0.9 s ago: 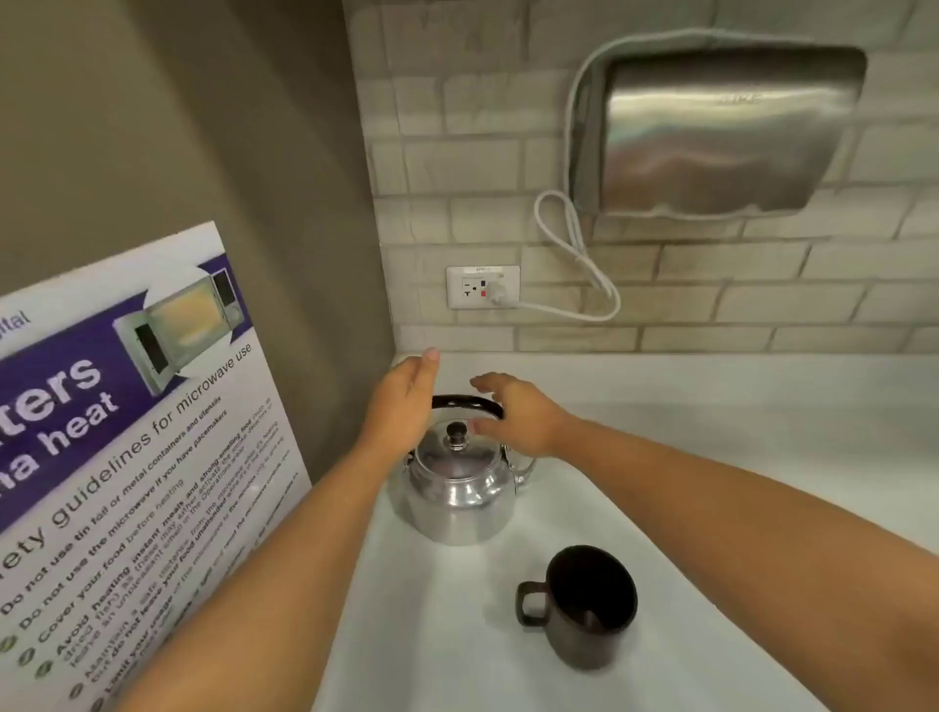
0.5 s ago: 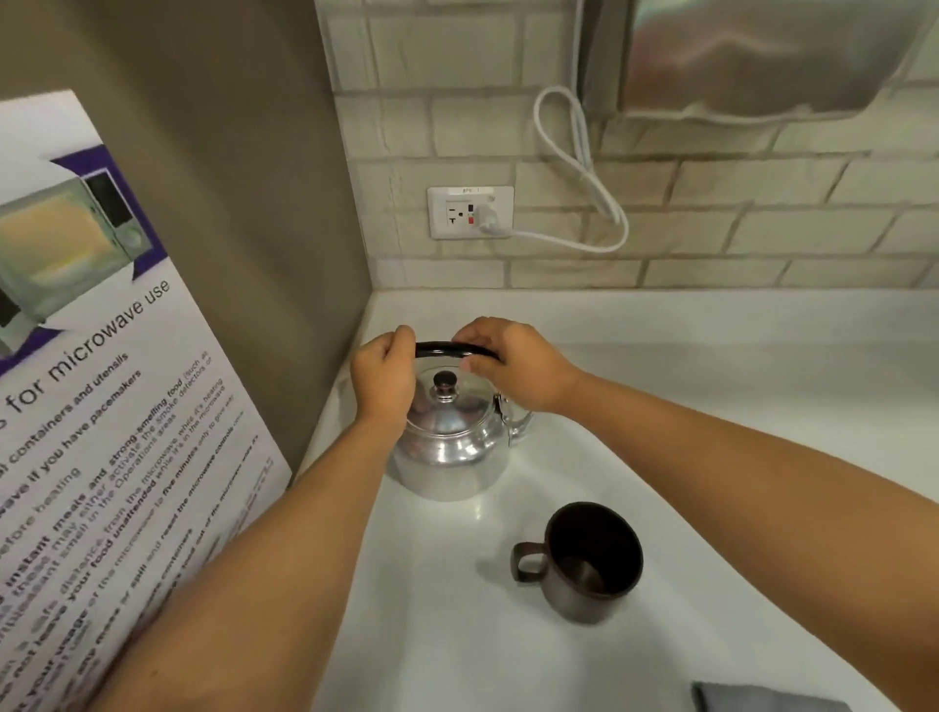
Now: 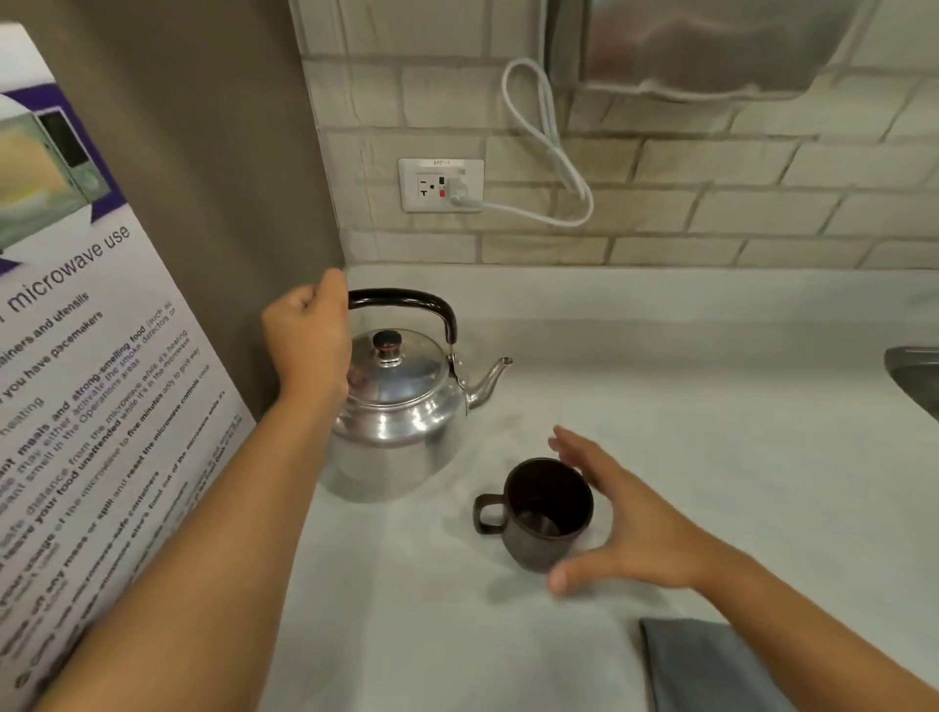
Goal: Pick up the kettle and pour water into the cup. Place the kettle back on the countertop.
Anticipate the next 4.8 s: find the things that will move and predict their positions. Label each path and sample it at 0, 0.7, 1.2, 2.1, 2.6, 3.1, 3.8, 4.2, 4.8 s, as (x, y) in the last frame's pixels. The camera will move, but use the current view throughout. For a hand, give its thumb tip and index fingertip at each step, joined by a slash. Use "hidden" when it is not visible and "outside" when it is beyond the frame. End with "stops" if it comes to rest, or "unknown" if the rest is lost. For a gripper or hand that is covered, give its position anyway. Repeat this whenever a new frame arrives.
silver kettle with black handle: (392, 411) (396, 428) (379, 372) (358, 341) (362, 344) (399, 414) (403, 347) (413, 380) (416, 397)
dark brown mug: (544, 512) (540, 453) stops
left hand: (336, 284)/(326, 320) (402, 273)/(388, 316) (437, 239)/(414, 278) (461, 216)/(435, 248) (452, 224)/(427, 255) (419, 269)/(400, 305) (332, 209)/(320, 245) (375, 277)/(363, 301) (364, 263)/(376, 300)
right hand: (549, 586)/(548, 430) (519, 500)/(547, 433) (519, 495)/(546, 425) (520, 496)/(546, 427) (521, 495)/(546, 427) (520, 497)/(545, 427) (511, 319)/(531, 260) (424, 303)/(427, 296) (433, 302)/(436, 283)

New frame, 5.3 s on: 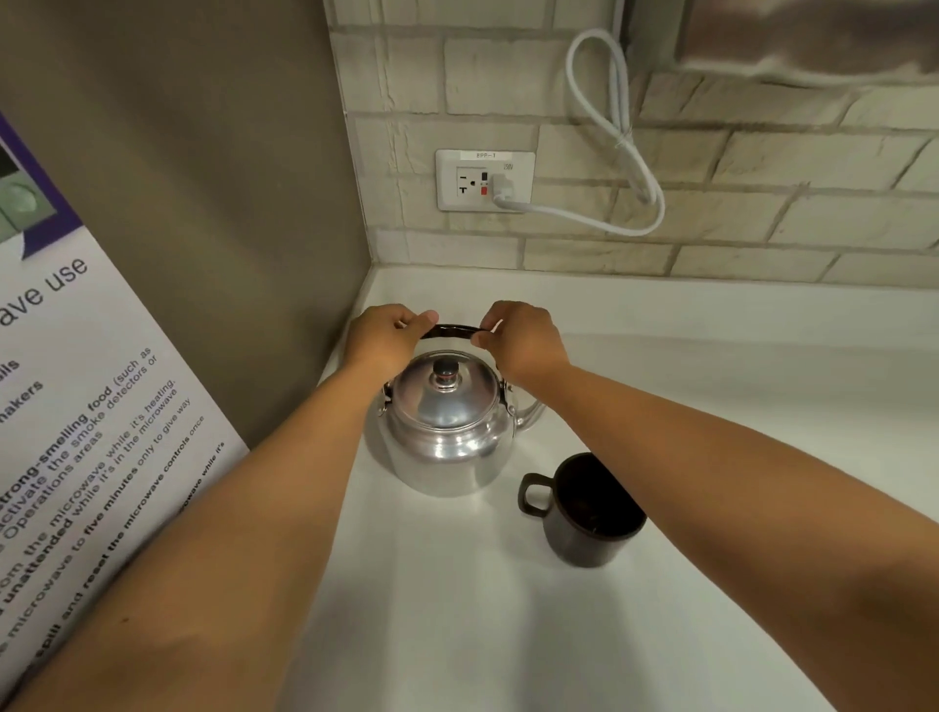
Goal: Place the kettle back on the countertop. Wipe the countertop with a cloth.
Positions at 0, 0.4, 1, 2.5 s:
gray folded cloth: outside outside outside (482, 613)
left hand: (433, 310)/(421, 337) (427, 306)/(415, 332) (488, 584)/(474, 531) (466, 578)/(463, 525)
right hand: (476, 335)/(483, 334) (493, 315)/(505, 311) outside/(738, 638) (452, 615)/(460, 539)

